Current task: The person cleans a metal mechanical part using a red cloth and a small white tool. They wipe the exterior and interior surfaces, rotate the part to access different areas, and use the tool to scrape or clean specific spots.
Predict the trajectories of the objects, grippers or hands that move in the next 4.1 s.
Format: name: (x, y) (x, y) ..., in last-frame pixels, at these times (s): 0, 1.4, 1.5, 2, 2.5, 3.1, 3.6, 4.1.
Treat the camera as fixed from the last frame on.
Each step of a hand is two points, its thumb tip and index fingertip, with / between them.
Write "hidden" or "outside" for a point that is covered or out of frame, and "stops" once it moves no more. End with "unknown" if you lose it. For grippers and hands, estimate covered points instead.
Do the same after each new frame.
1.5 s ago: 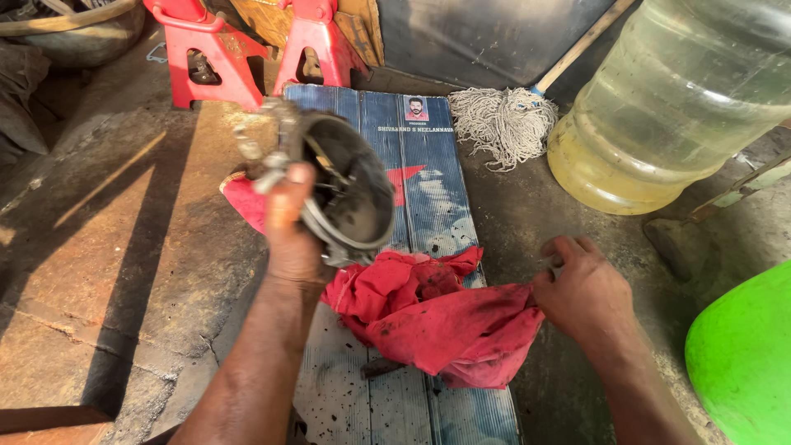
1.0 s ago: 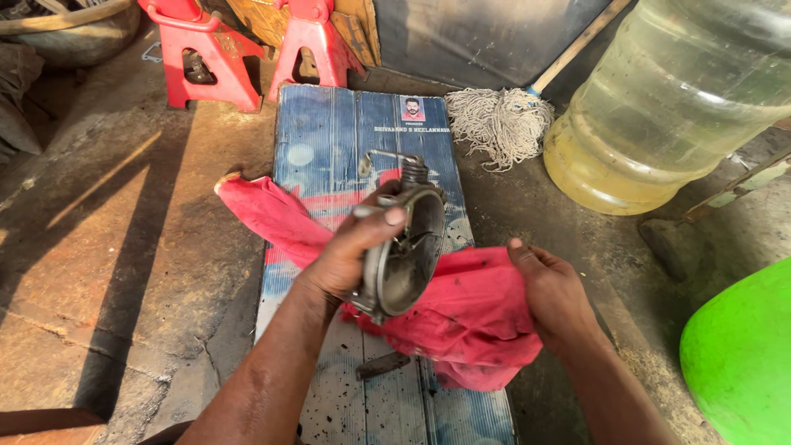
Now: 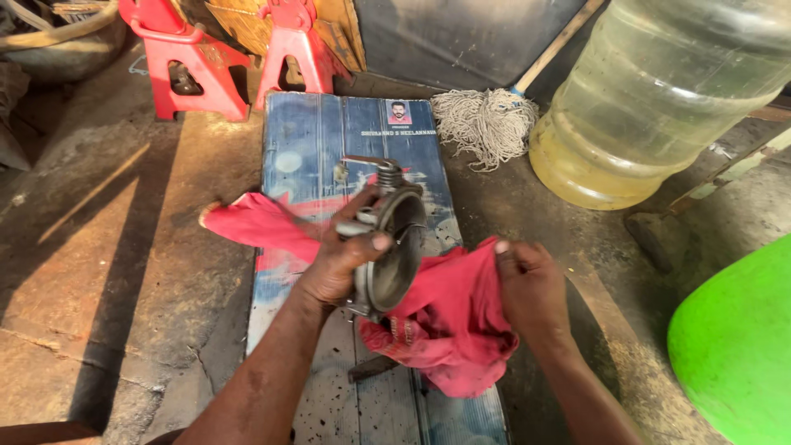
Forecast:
round metal housing with spring lever: (391, 247) (395, 249) (393, 249) (394, 249) (440, 277) (431, 283) (437, 287) (408, 261)
stained red cloth: (439, 309) (411, 329) (411, 329) (440, 309) (419, 337) (438, 344) (450, 322) (444, 325)
left hand: (383, 238)/(382, 187) (404, 246)/(404, 201) (403, 240)/(392, 192) (381, 219)/(401, 193) (464, 283)/(448, 223) (418, 261)/(433, 227) (447, 278)/(423, 226) (411, 244)/(403, 214)
right hand: (500, 239)/(492, 260) (430, 328)/(402, 305) (441, 316)/(412, 293) (496, 262)/(492, 239) (454, 280)/(449, 263) (454, 275)/(454, 255) (504, 252)/(501, 261) (456, 308)/(436, 284)

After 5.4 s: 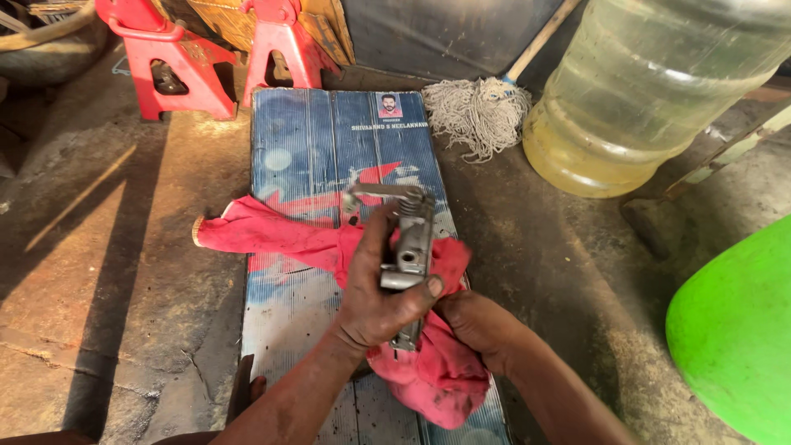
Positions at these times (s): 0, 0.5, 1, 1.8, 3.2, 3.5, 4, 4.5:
round metal housing with spring lever: (412, 266) (399, 261) (403, 267) (412, 261) (355, 225) (386, 252) (387, 249) (392, 245)
stained red cloth: (426, 340) (423, 336) (424, 337) (464, 294) (449, 300) (418, 302) (418, 311) (415, 317)
left hand: (433, 285)/(408, 210) (408, 274)/(396, 204) (426, 282)/(402, 204) (380, 236)/(401, 206) (303, 192)/(356, 169) (382, 228)/(390, 194) (354, 224)/(386, 195) (367, 236)/(383, 192)
right hand: (426, 301)/(413, 308) (423, 294)/(412, 301) (414, 298)/(410, 306) (527, 244)/(504, 247) (541, 248)/(524, 246) (419, 324)/(420, 299) (426, 321)/(434, 318) (408, 367)/(395, 344)

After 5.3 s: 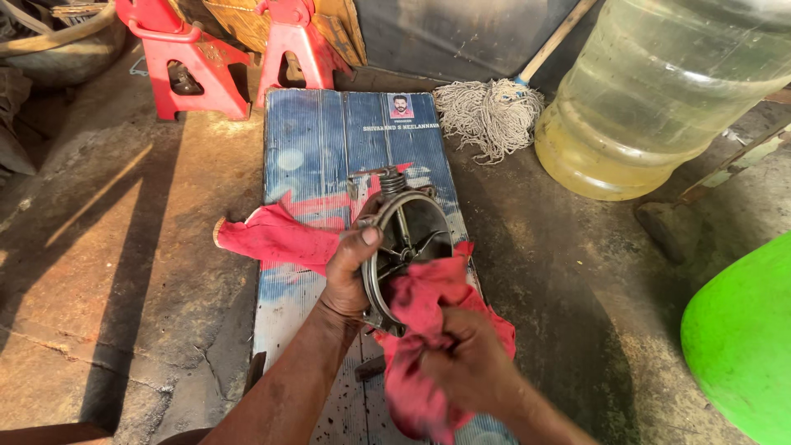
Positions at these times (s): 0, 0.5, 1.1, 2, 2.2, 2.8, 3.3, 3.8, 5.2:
round metal housing with spring lever: (407, 255) (395, 246) (401, 245) (378, 228) (375, 228) (406, 253) (403, 247) (407, 239) (414, 252)
stained red cloth: (428, 324) (427, 314) (435, 306) (469, 312) (463, 318) (456, 306) (446, 334) (446, 327) (478, 340)
left hand: (374, 229)/(409, 190) (367, 226)/(398, 188) (393, 236)/(404, 184) (319, 200)/(369, 172) (316, 197)/(363, 169) (400, 247)/(389, 198) (376, 228)/(398, 184) (398, 258)/(404, 181) (364, 222)/(402, 200)
right hand: (427, 344)/(430, 337) (420, 361)/(411, 346) (414, 360)/(397, 334) (551, 257)/(491, 264) (493, 334)/(477, 289) (416, 316)/(423, 268) (421, 318)/(422, 271) (433, 309)/(436, 269) (465, 365)/(454, 328)

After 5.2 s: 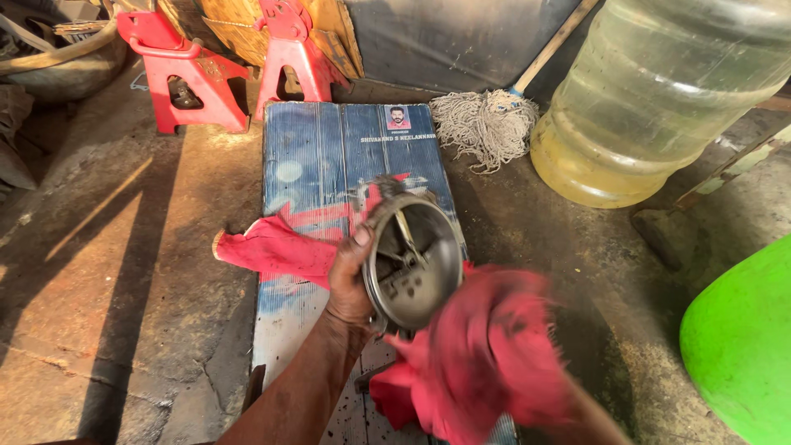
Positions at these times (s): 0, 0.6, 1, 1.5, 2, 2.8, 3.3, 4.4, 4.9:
round metal housing with spring lever: (412, 261) (429, 281) (435, 283) (459, 284) (458, 286) (455, 287) (393, 263) (404, 300) (404, 286)
stained red cloth: (476, 349) (455, 330) (447, 342) (450, 357) (455, 356) (449, 356) (451, 325) (462, 329) (462, 332)
left hand: (362, 232)/(399, 210) (446, 288)/(436, 224) (461, 303)/(439, 217) (483, 349)/(478, 244) (476, 341)/(470, 249) (471, 341)/(467, 243) (349, 219)/(400, 223) (406, 229)/(429, 253) (383, 217)/(420, 228)
right hand: (463, 373)/(452, 336) (474, 333)/(457, 314) (457, 320)/(446, 294) (505, 280)/(478, 264) (504, 273)/(491, 256) (494, 292)/(472, 261) (523, 287)/(490, 263) (471, 317)/(452, 302) (481, 310)/(460, 299)

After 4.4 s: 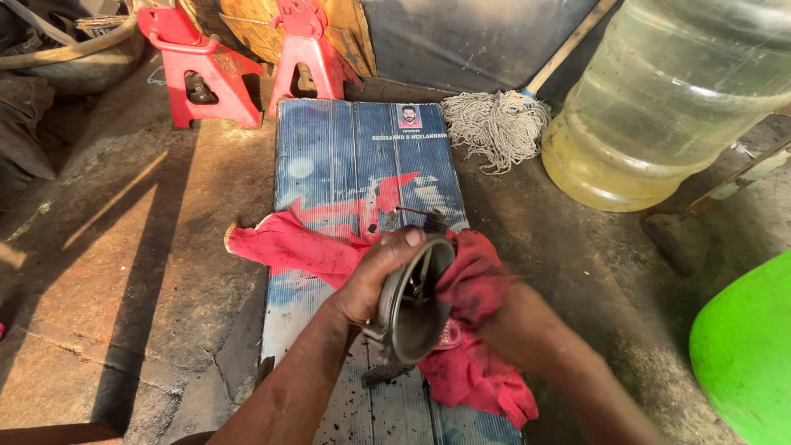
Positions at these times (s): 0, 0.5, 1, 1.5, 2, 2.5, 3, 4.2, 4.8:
round metal housing with spring lever: (414, 297) (414, 283) (440, 305) (434, 299) (436, 306) (436, 307) (418, 287) (396, 280) (403, 284)
stained red cloth: (470, 328) (470, 331) (483, 321) (481, 312) (481, 313) (473, 339) (454, 321) (446, 320) (451, 310)
left hand: (419, 226)/(440, 251) (395, 214)/(431, 226) (443, 230)/(466, 262) (413, 224)/(449, 254) (413, 231)/(449, 253) (458, 289)/(458, 253) (405, 223)/(444, 228) (375, 211)/(427, 232) (382, 215)/(430, 226)
right hand: (479, 316)/(461, 301) (489, 310)/(469, 298) (476, 279)/(477, 259) (477, 274)/(479, 248) (477, 286)/(478, 270) (459, 296)/(451, 284) (450, 326)/(446, 301) (444, 350)/(424, 324) (438, 339)/(441, 287)

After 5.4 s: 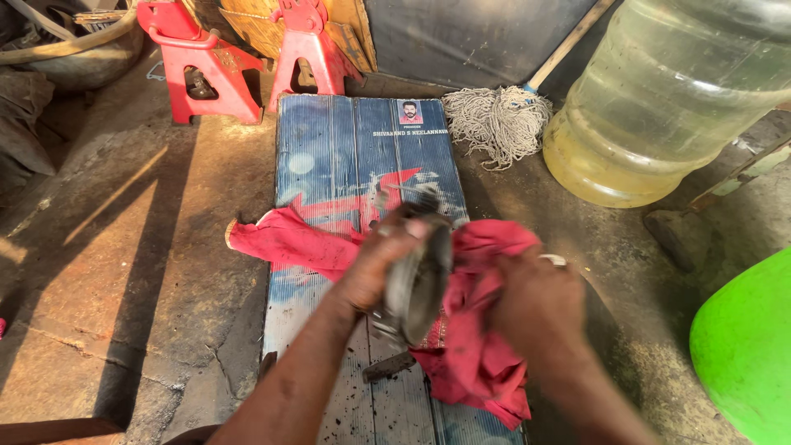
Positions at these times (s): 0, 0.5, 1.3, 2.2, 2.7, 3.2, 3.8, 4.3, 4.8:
round metal housing with spring lever: (417, 278) (413, 282) (433, 301) (417, 283) (418, 273) (411, 264) (421, 264) (432, 281) (401, 258)
stained red cloth: (470, 315) (455, 324) (473, 336) (468, 315) (485, 321) (454, 311) (480, 321) (463, 320) (444, 313)
left hand: (416, 234)/(436, 213) (418, 229)/(437, 230) (454, 267)/(461, 240) (408, 225)/(435, 220) (400, 218)/(433, 216) (396, 211)/(421, 212) (395, 211)/(427, 209) (442, 235)/(441, 224) (360, 195)/(411, 207)
right hand: (504, 293)/(496, 264) (460, 310)/(442, 283) (457, 298)/(455, 286) (451, 309)/(424, 253) (535, 267)/(508, 259) (458, 316)/(436, 283) (510, 276)/(492, 260) (483, 296)/(479, 288) (458, 336)/(452, 322)

